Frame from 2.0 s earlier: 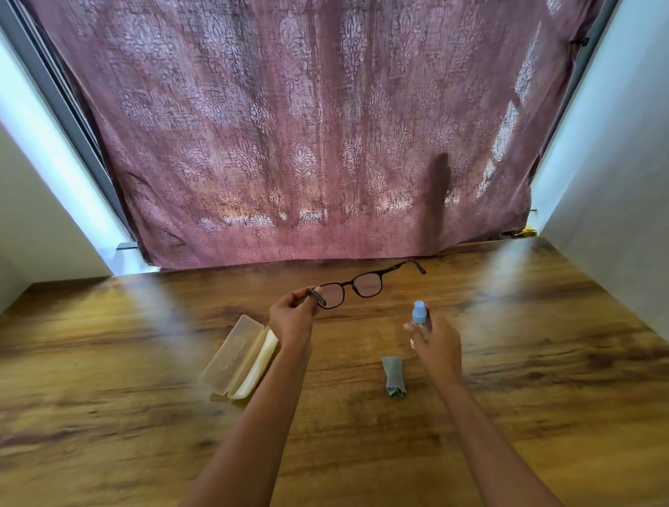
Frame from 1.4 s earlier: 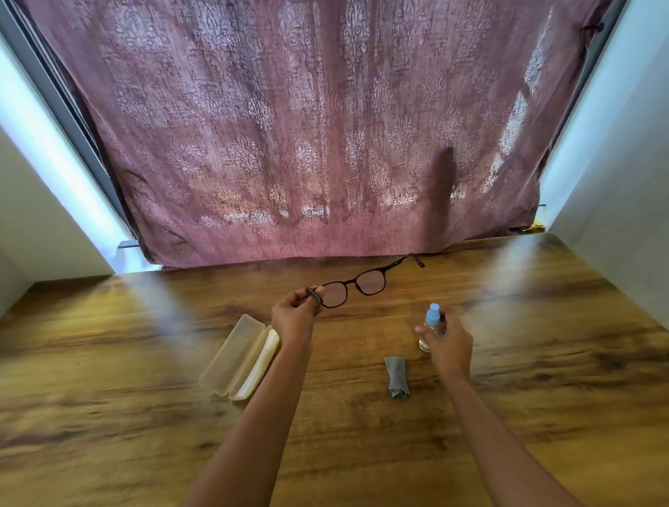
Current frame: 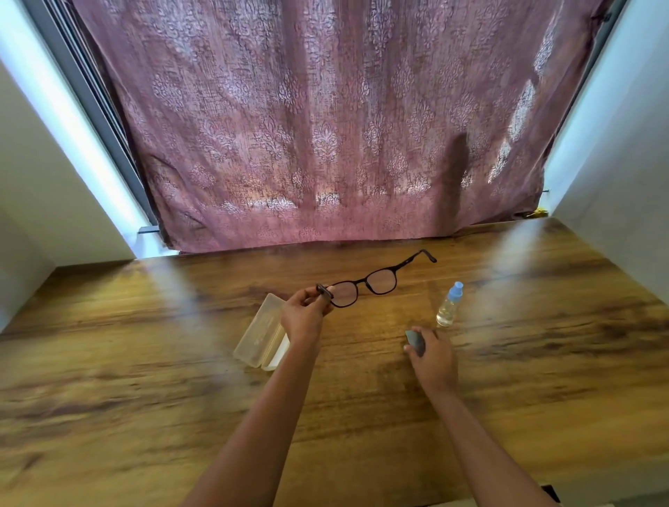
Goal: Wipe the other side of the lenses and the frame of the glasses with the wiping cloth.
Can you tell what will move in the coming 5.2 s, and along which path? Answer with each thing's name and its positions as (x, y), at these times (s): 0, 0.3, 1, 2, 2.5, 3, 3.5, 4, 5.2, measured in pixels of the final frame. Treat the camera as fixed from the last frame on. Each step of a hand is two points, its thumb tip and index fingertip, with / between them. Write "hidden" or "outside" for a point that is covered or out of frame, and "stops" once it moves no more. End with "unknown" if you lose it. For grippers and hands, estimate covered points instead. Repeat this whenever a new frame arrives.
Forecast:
black-framed glasses: (362, 284) (364, 281) (380, 276) (382, 274) (379, 271) (379, 271) (377, 267) (376, 268) (370, 264)
grey wiping cloth: (415, 341) (417, 342) (357, 293) (363, 281) (364, 276) (368, 277) (371, 273) (367, 276) (354, 281)
left hand: (330, 290)/(327, 289) (332, 289)/(329, 288) (348, 283)/(347, 283) (351, 277)/(350, 277) (348, 276)/(347, 274) (348, 276)/(348, 275) (345, 272)/(345, 274) (347, 274)/(344, 275) (336, 272)/(336, 271)
right hand: (405, 346)/(413, 329) (417, 344)/(416, 334) (355, 299)/(354, 284) (361, 299)/(358, 275) (367, 294)/(361, 271) (373, 296)/(364, 272) (378, 291)/(366, 267) (372, 297)/(364, 269) (362, 301)/(352, 279)

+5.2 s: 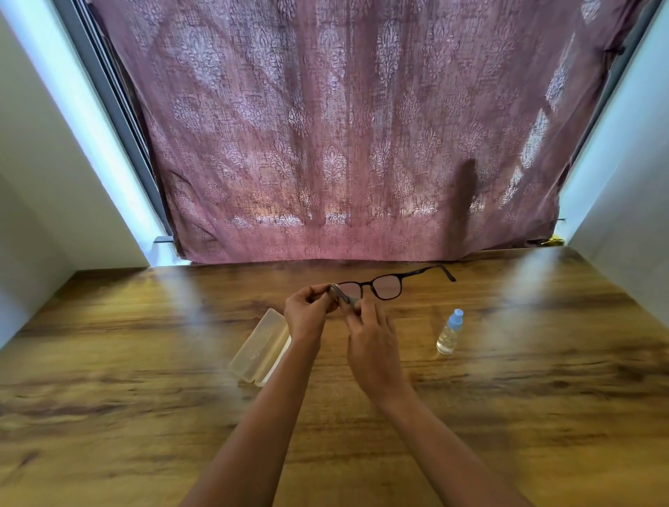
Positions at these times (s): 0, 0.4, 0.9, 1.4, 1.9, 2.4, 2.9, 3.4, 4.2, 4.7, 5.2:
grey wiping cloth: (350, 302) (352, 297) (348, 296) (392, 295) (389, 286) (391, 287) (391, 285) (392, 281) (393, 293) (393, 290) (389, 284)
right hand: (356, 323)/(348, 300) (355, 315)/(346, 290) (352, 315)/(345, 291) (401, 307)/(401, 283) (383, 306)/(384, 287) (390, 306)/(388, 283) (392, 310)/(388, 281) (393, 308)/(389, 277) (394, 316)/(387, 288) (394, 314)/(389, 285) (389, 306)/(387, 278)

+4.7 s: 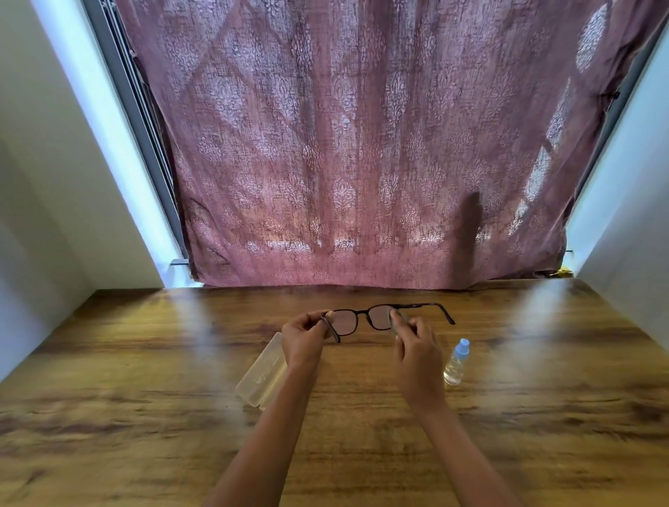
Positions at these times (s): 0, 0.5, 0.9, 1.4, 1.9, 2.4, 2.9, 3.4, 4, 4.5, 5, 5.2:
black-framed glasses: (362, 315) (364, 313) (360, 312) (357, 307) (334, 298) (344, 302) (350, 307) (352, 314) (350, 311) (352, 307) (353, 305) (352, 301)
grey wiping cloth: (398, 318) (395, 311) (393, 319) (385, 322) (402, 333) (371, 296) (398, 312) (382, 314) (402, 313) (398, 307) (403, 307) (413, 311)
left hand: (333, 314)/(331, 314) (334, 312)/(334, 313) (330, 311)/(328, 311) (329, 309)/(327, 306) (336, 298)/(332, 296) (349, 308)/(342, 305) (347, 310)/(348, 305) (348, 311)/(350, 307) (349, 306)/(349, 304) (350, 300)/(351, 299) (349, 301)/(349, 296) (346, 298)/(348, 292)
right hand: (399, 341)/(395, 312) (395, 334)/(393, 305) (393, 337)/(388, 309) (389, 335)/(380, 312) (408, 338)/(401, 316) (380, 304)/(375, 282) (393, 314)/(389, 304) (381, 318)/(376, 307) (397, 313)/(394, 304) (395, 310)/(391, 298) (397, 311)/(397, 299) (407, 309)/(408, 301)

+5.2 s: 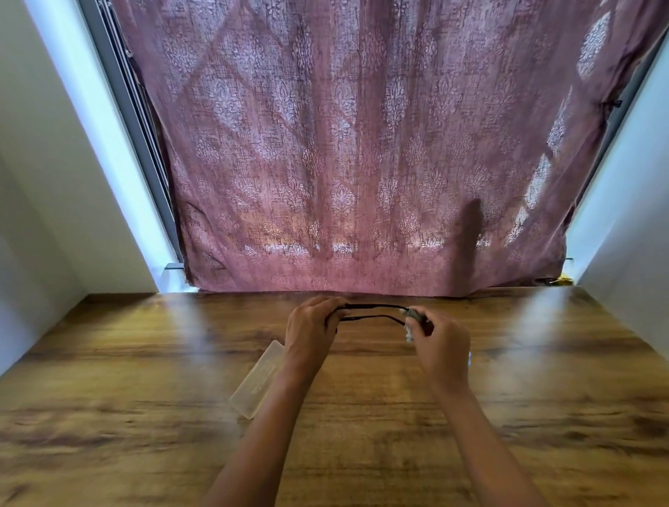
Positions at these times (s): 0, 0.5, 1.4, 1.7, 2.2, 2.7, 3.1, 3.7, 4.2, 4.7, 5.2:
black-framed glasses: (351, 310) (323, 326) (330, 355) (335, 341) (347, 323) (354, 330) (350, 331) (359, 329) (356, 326) (355, 322) (353, 328)
grey wiping cloth: (414, 322) (419, 346) (418, 362) (409, 350) (404, 332) (428, 333) (360, 332) (370, 336) (394, 334) (397, 327) (393, 334)
left hand: (346, 308)/(347, 301) (320, 296)/(321, 293) (318, 310)/(323, 318) (320, 295)/(319, 304) (356, 332)/(360, 309) (347, 330)/(346, 324) (345, 326)/(348, 328) (357, 324)/(360, 321) (351, 323)/(349, 322) (347, 320)/(345, 322) (345, 324)/(345, 326)
right hand: (408, 320)/(409, 311) (424, 337)/(416, 337) (415, 330)/(400, 344) (411, 318)/(396, 333) (416, 308)/(400, 316) (443, 314)/(444, 324) (369, 338)/(361, 313) (371, 338)/(367, 322) (390, 339)/(386, 322) (395, 332)/(389, 317) (393, 338)/(385, 324)

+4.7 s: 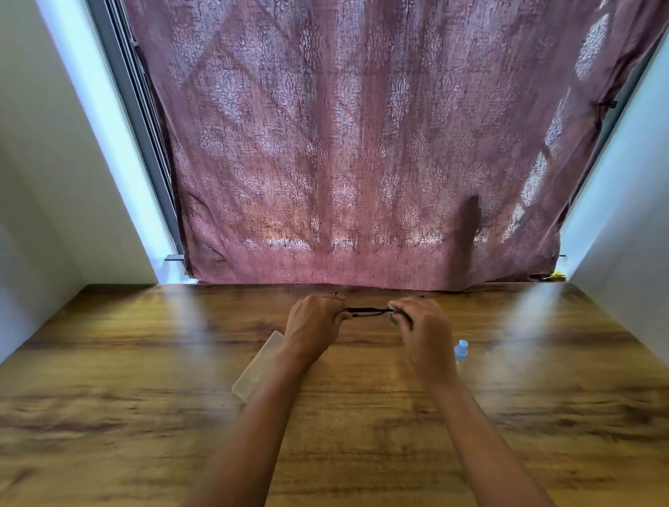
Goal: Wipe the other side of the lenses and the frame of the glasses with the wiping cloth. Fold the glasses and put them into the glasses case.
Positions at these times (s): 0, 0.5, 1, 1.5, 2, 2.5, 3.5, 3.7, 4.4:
black-framed glasses: (358, 312) (355, 317) (354, 321) (356, 324) (354, 333) (355, 330) (322, 324) (323, 326) (348, 320)
grey wiping cloth: (398, 316) (394, 323) (387, 329) (393, 332) (399, 338) (403, 330) (401, 355) (394, 381) (399, 384)
left hand: (350, 309)/(347, 311) (348, 314)/(347, 315) (348, 318)/(346, 318) (347, 321)/(347, 319) (343, 330)/(344, 327) (343, 327)/(344, 326) (311, 320)/(314, 313) (311, 320)/(314, 314) (324, 310)/(326, 300)
right hand: (396, 322)/(390, 307) (394, 327)/(387, 314) (391, 327)/(381, 316) (394, 332)/(384, 320) (396, 340)/(387, 330) (403, 334)/(391, 323) (401, 350)/(397, 341) (398, 387)/(389, 368) (393, 328)/(393, 314)

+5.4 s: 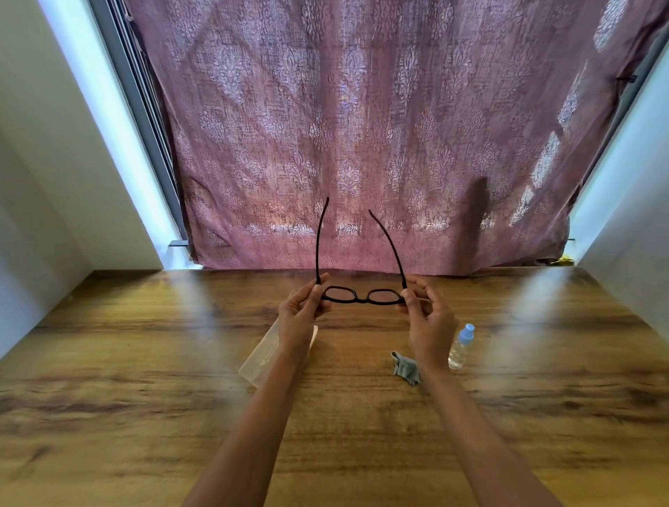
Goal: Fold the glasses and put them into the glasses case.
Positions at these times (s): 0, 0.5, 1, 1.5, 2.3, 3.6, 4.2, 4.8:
black-framed glasses: (362, 298) (359, 298) (363, 300) (369, 302) (373, 298) (348, 309) (353, 332) (338, 374)
translucent glasses case: (270, 355) (270, 355) (270, 355) (270, 355) (270, 355) (286, 351) (317, 364) (315, 369)
left hand: (319, 291)/(321, 277) (316, 289)/(309, 270) (324, 291)/(330, 272) (339, 300)/(342, 283) (338, 291)/(341, 298) (250, 365)/(250, 363) (286, 345)/(291, 340) (294, 349)/(301, 344)
right hand: (406, 289)/(407, 278) (401, 297)/(397, 286) (402, 296)/(402, 288) (409, 299)/(409, 291) (409, 291)/(404, 281) (382, 309)/(380, 302) (387, 333)/(384, 326) (373, 370)/(369, 364)

